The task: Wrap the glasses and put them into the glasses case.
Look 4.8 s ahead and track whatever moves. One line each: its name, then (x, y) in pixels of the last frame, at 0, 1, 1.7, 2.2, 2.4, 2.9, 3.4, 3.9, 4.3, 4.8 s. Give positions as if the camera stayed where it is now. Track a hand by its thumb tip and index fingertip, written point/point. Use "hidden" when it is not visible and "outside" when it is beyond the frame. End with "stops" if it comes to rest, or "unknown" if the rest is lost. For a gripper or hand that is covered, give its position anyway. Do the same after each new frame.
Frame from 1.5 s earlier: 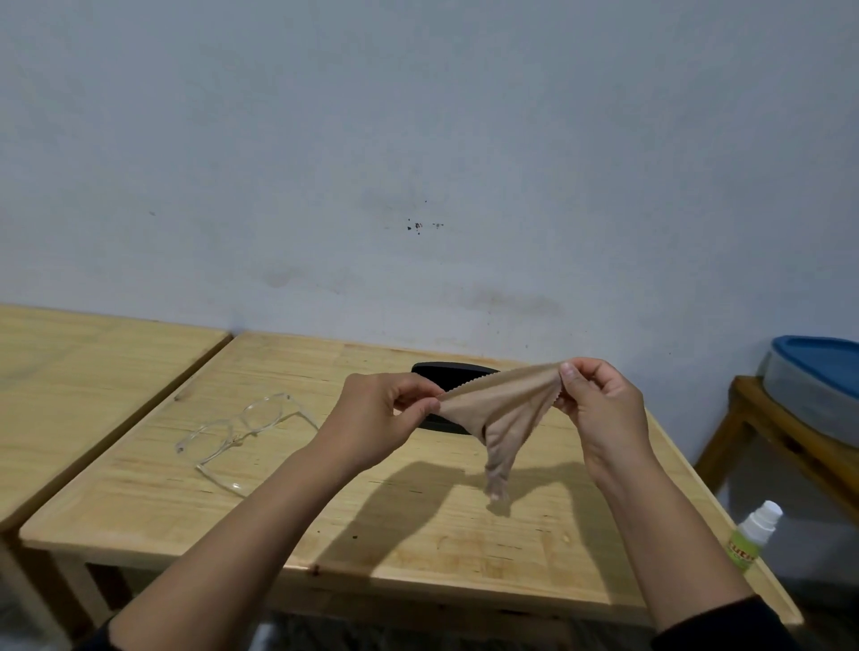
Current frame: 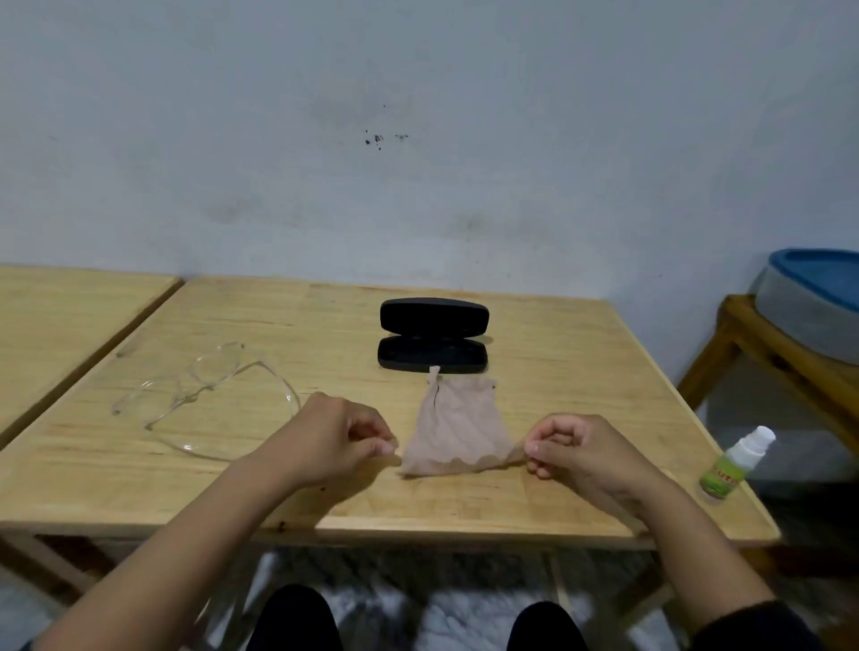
beige cleaning cloth: (459, 430) (456, 437) (456, 438) (452, 433) (451, 438) (444, 443) stops
left hand: (394, 446)/(395, 437) (420, 376)/(407, 377) (431, 419)/(418, 398) (424, 426)/(415, 376) (416, 462)/(413, 409) (410, 484)/(406, 432) (406, 489)/(394, 446) (372, 451)/(374, 421) (181, 436)/(199, 407) (149, 421)/(162, 406)
right hand: (525, 452)/(523, 453) (483, 393)/(482, 382) (487, 400)/(488, 397) (487, 409)/(492, 382) (497, 459)/(501, 435) (487, 447)/(482, 418) (481, 475)/(486, 433) (457, 441)/(451, 417) (328, 380)/(309, 373) (283, 371)/(260, 369)

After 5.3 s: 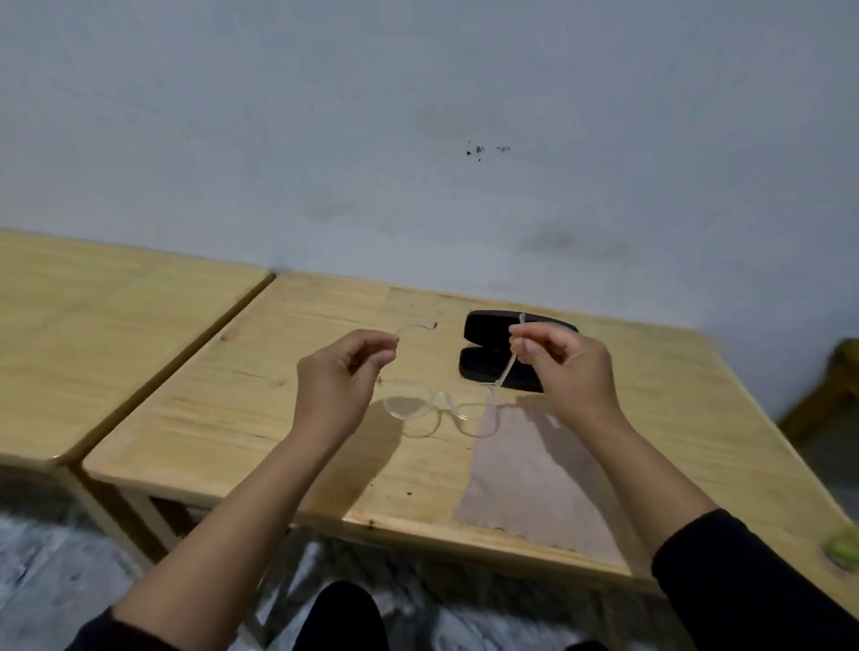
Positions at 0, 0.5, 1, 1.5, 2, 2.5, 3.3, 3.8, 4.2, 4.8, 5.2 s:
beige cleaning cloth: (540, 481) (540, 481) (540, 481) (540, 481) (538, 470) (538, 447) (531, 445) (534, 443) (534, 457) stops
clear-framed glasses: (442, 405) (534, 451) (531, 455) (532, 448) stops
left hand: (390, 353)/(399, 339) (497, 391)/(509, 382) (496, 405)/(508, 394) (471, 484)/(482, 456) (480, 494)/(486, 487) (490, 426)/(486, 434) (499, 401)/(497, 390) (493, 390)/(496, 400) (489, 379)/(504, 404) (510, 460)/(490, 443) (491, 438)/(493, 433)
right hand: (519, 341)/(510, 328) (635, 412)/(631, 395) (629, 422)/(623, 405) (608, 530)/(602, 496) (595, 520)/(587, 513) (598, 462)/(589, 460) (583, 425)/(583, 414) (596, 412)/(591, 418) (608, 393)/(577, 425) (600, 465)/(599, 453) (593, 458)/(586, 454)

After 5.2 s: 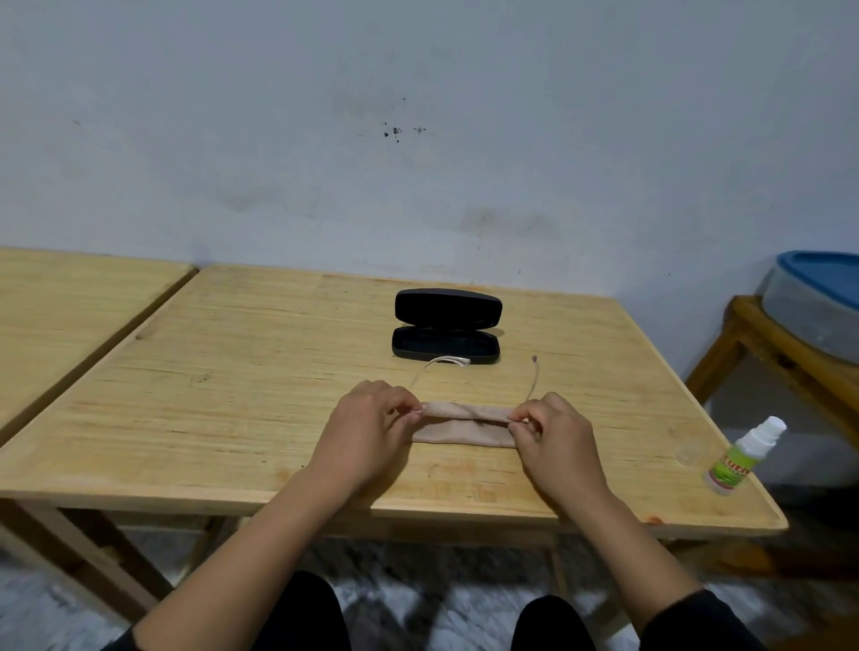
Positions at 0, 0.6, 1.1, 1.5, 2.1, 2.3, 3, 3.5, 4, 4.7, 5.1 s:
beige cleaning cloth: (466, 424) (464, 430) (467, 433) (467, 433) (467, 433) (471, 435) (467, 426) (456, 327) (448, 337) stops
clear-framed glasses: (467, 415) (467, 415) (467, 417) (466, 415) (471, 414) (470, 413) (465, 401) (459, 310) (449, 324) (447, 329) (446, 330)
left hand: (418, 409)/(420, 404) (416, 418)/(420, 413) (405, 392)/(405, 373) (409, 387)/(423, 381) (436, 396)/(444, 375) (431, 401)/(438, 388) (433, 389)/(437, 384) (425, 306)/(427, 298) (408, 324)/(420, 317) (420, 326)/(422, 319) (414, 335)/(394, 308)
right hand: (515, 417)/(509, 415) (513, 428)/(509, 409) (534, 413)/(532, 399) (509, 413)/(503, 406) (512, 393)/(508, 387) (499, 412)/(500, 397) (497, 399)/(493, 396) (489, 313)/(487, 310) (480, 327)/(477, 324) (475, 331)/(471, 329) (504, 317)/(502, 313)

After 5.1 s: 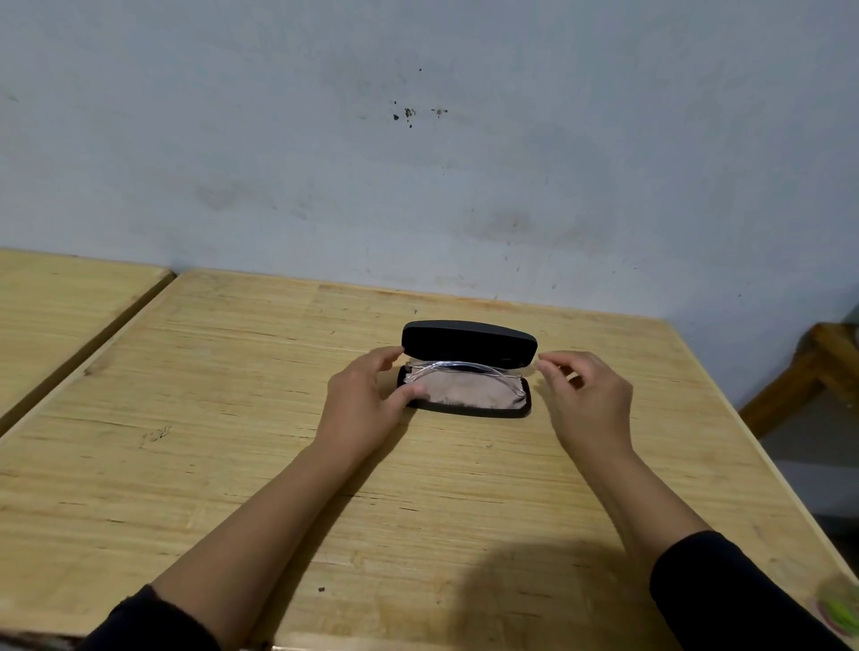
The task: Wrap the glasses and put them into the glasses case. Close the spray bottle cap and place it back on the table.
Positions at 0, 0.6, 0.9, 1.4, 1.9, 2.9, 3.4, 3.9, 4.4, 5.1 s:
black glasses case: (467, 369) (466, 374) (464, 382) (465, 385) (464, 322) (446, 297) stops
small spray bottle with green label: (842, 611) (842, 611) (842, 611) (842, 611) (842, 611) (842, 611) (842, 611) (842, 611) (842, 611) outside
left hand: (424, 383)/(401, 343) (422, 406)/(393, 345) (420, 403)/(391, 341) (418, 403)/(398, 349) (421, 336)/(401, 297) (414, 310)/(403, 284) (416, 317)/(392, 299) (542, 313)/(505, 297) (782, 538)/(739, 461) (825, 595)/(820, 550)
right hand: (539, 361)/(537, 356) (532, 351)/(526, 343) (532, 381)/(525, 368) (516, 410)/(530, 375) (513, 341)/(531, 314) (484, 321)/(499, 287) (498, 343)/(517, 323) (669, 360)/(691, 326) outside outside

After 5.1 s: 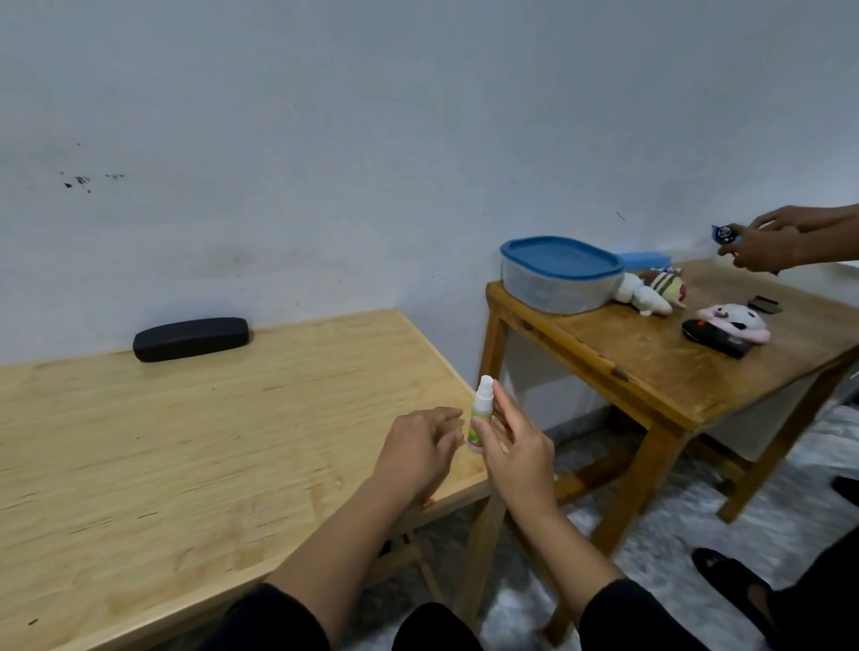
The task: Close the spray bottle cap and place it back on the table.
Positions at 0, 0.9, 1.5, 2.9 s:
small spray bottle with green label: (481, 413) (471, 418) (473, 422) (268, 300)
clear plastic bottle cap: hidden (469, 377) (478, 396) (266, 278)
left hand: (462, 427)/(460, 404) (478, 391)/(473, 362) (434, 431)/(434, 413) (225, 382)/(209, 366)
right hand: (475, 422)/(495, 379) (467, 418)/(472, 364) (463, 434)/(469, 378) (265, 308)/(261, 269)

